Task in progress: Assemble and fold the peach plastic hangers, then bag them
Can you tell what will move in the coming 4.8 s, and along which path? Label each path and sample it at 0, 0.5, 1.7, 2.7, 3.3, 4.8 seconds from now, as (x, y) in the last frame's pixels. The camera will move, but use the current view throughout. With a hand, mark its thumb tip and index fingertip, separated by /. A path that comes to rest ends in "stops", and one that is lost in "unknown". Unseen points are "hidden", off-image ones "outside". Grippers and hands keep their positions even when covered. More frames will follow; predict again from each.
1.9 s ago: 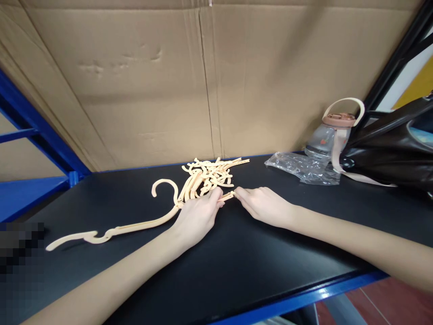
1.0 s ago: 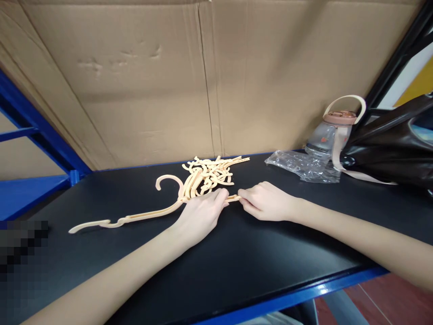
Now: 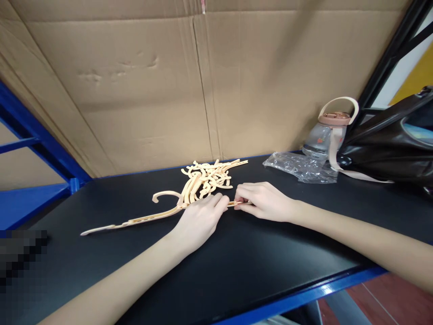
peach plastic folding hanger: (180, 206) (176, 199) (207, 152) (222, 137) (233, 127) (215, 161)
pile of peach hanger parts: (208, 179) (208, 179) (208, 179) (208, 179) (208, 179) (193, 227)
left hand: (222, 206)/(221, 213) (221, 202)/(229, 196) (140, 163)/(150, 168) (146, 159)/(147, 159) (240, 169)/(240, 161) (196, 194)/(201, 192)
right hand: (236, 205)/(239, 206) (237, 195)/(241, 197) (251, 173)/(255, 175) (268, 158)/(275, 163) (272, 151)/(277, 157) (248, 178)/(252, 178)

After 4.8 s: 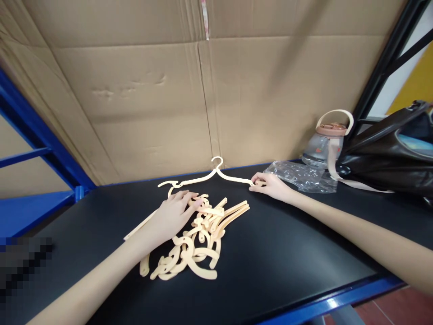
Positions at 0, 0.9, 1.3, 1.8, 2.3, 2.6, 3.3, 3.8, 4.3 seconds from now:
peach plastic folding hanger: (217, 171) (210, 178) stops
peach hanger hook: hidden hidden hidden hidden hidden hidden hidden (196, 195) (207, 200)
right hand: (249, 187)/(253, 187) (246, 181)/(245, 179) (246, 181)/(246, 179) (246, 182)/(248, 178) (246, 177)/(245, 176) (233, 207)/(230, 198) (229, 218)/(226, 208) (229, 217)/(225, 207) (233, 216)/(213, 209)

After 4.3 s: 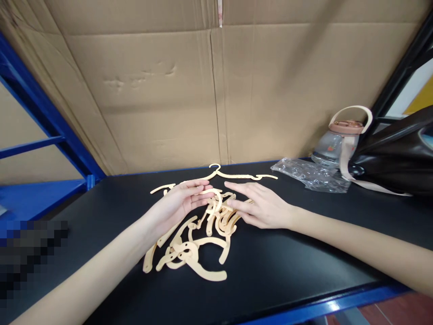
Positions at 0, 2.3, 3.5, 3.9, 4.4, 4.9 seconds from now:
peach hanger hook: (215, 193) (230, 225) (262, 206) (276, 195) (262, 191) (260, 185)
peach hanger arm piece: hidden hidden (231, 217) (224, 219) (225, 200) (240, 224)
left hand: (205, 189)/(209, 182) (221, 204)/(221, 205) (221, 215)/(225, 216) (217, 189)/(213, 197) (213, 206)/(219, 218) (234, 229)/(242, 225)
right hand: (241, 210)/(223, 202) (299, 324)/(275, 317) (259, 216)/(262, 214) (258, 181)/(268, 188) (256, 191)/(247, 189) (257, 179)/(253, 200)

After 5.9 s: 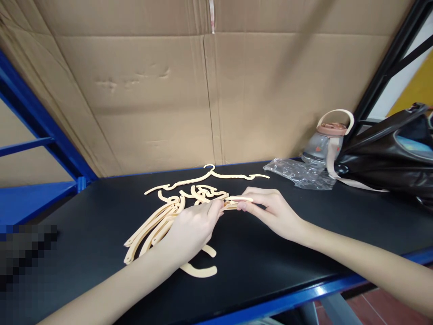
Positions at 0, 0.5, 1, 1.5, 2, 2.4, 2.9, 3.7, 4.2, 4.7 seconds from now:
peach hanger hook: (242, 199) (235, 209) (240, 197) (241, 202) (239, 213) (238, 201) (242, 192) (241, 195) (210, 167) (204, 159)
peach hanger arm piece: (222, 204) (219, 207) (220, 203) (222, 206) (222, 208) (224, 211) (224, 206) (210, 206) (169, 192) (175, 196)
peach hanger arm piece: (231, 207) (231, 207) (231, 207) (231, 207) (231, 207) (231, 207) (231, 207) (231, 207) (230, 206) (232, 193)
left hand: (218, 209)/(217, 215) (211, 210)/(218, 212) (216, 207)/(216, 212) (221, 209)/(218, 216) (220, 210)/(219, 216) (219, 213)/(220, 218) (221, 212)/(218, 217) (225, 214)/(223, 209) (202, 186)/(200, 188) (205, 186)/(202, 189)
right hand: (242, 203)/(231, 209) (238, 211)/(225, 207) (240, 203)/(229, 201) (240, 208)/(227, 204) (241, 214)/(226, 211) (238, 211)/(230, 212) (240, 205)/(232, 205) (240, 206)/(228, 202) (242, 208)/(237, 200) (248, 183)/(249, 198)

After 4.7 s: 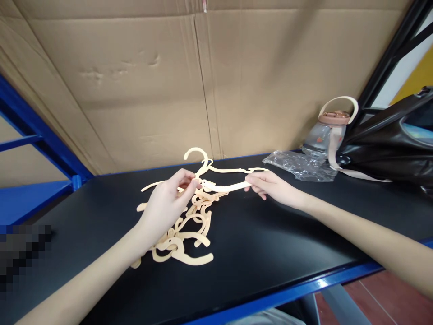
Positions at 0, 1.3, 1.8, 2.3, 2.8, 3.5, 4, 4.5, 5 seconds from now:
peach hanger hook: (199, 153) (217, 161) (221, 166) (229, 178) (223, 187) (210, 185) (214, 184) (216, 183) (217, 179)
peach hanger arm piece: (169, 193) (201, 212) (203, 217) (198, 222) (194, 230) (203, 225) (204, 223) stops
peach hanger arm piece: (229, 188) (232, 198) (232, 204) (232, 215) (231, 220) (233, 207) (232, 208) (233, 211) (234, 214)
left hand: (200, 181)/(197, 185) (220, 190)/(219, 187) (216, 196)/(221, 190) (219, 207)/(222, 197) (224, 223)/(218, 220) (226, 206)/(228, 214) (225, 204)/(224, 222) (226, 204)/(225, 219) (227, 202)/(229, 208)
right hand: (246, 177)/(247, 193) (233, 206)/(228, 199) (235, 213)/(226, 204) (235, 223)/(223, 208) (235, 224)/(227, 214) (237, 212)/(229, 201) (236, 212)/(230, 203) (234, 217)/(224, 205) (231, 219)/(230, 223)

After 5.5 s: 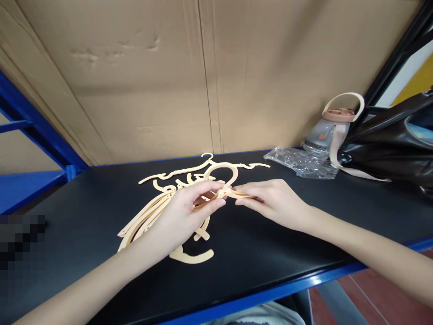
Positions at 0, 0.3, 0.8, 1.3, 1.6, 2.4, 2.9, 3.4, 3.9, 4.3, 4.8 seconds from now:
peach hanger hook: (227, 167) (247, 214) (253, 188) (253, 176) (236, 194) (236, 193) (236, 194) (250, 195) (239, 128) (272, 148) (265, 148)
peach hanger arm piece: (202, 204) (206, 201) (204, 177) (217, 183) (220, 191) (219, 190) (220, 192) (201, 172) (203, 185) (226, 195) (239, 194)
peach hanger arm piece: (242, 195) (247, 193) (256, 166) (258, 165) (242, 187) (241, 188) (240, 189) (257, 161) (251, 174) (274, 186) (274, 179)
left hand: (227, 198)/(230, 195) (216, 202)/(231, 195) (207, 185)/(203, 188) (222, 190)/(229, 191) (230, 201)/(234, 202) (230, 195)/(230, 203) (232, 199)/(233, 203) (202, 172)/(203, 179) (207, 178)/(209, 199) (210, 179)/(222, 192) (202, 189)/(205, 183)
right hand: (238, 202)/(227, 194) (241, 199)/(234, 195) (256, 173)/(248, 169) (257, 167)/(247, 168) (239, 201)/(234, 198) (237, 198)/(235, 196) (238, 200)/(233, 198) (261, 156)/(259, 156) (250, 180)/(250, 187) (247, 185)/(245, 189) (251, 174)/(261, 187)

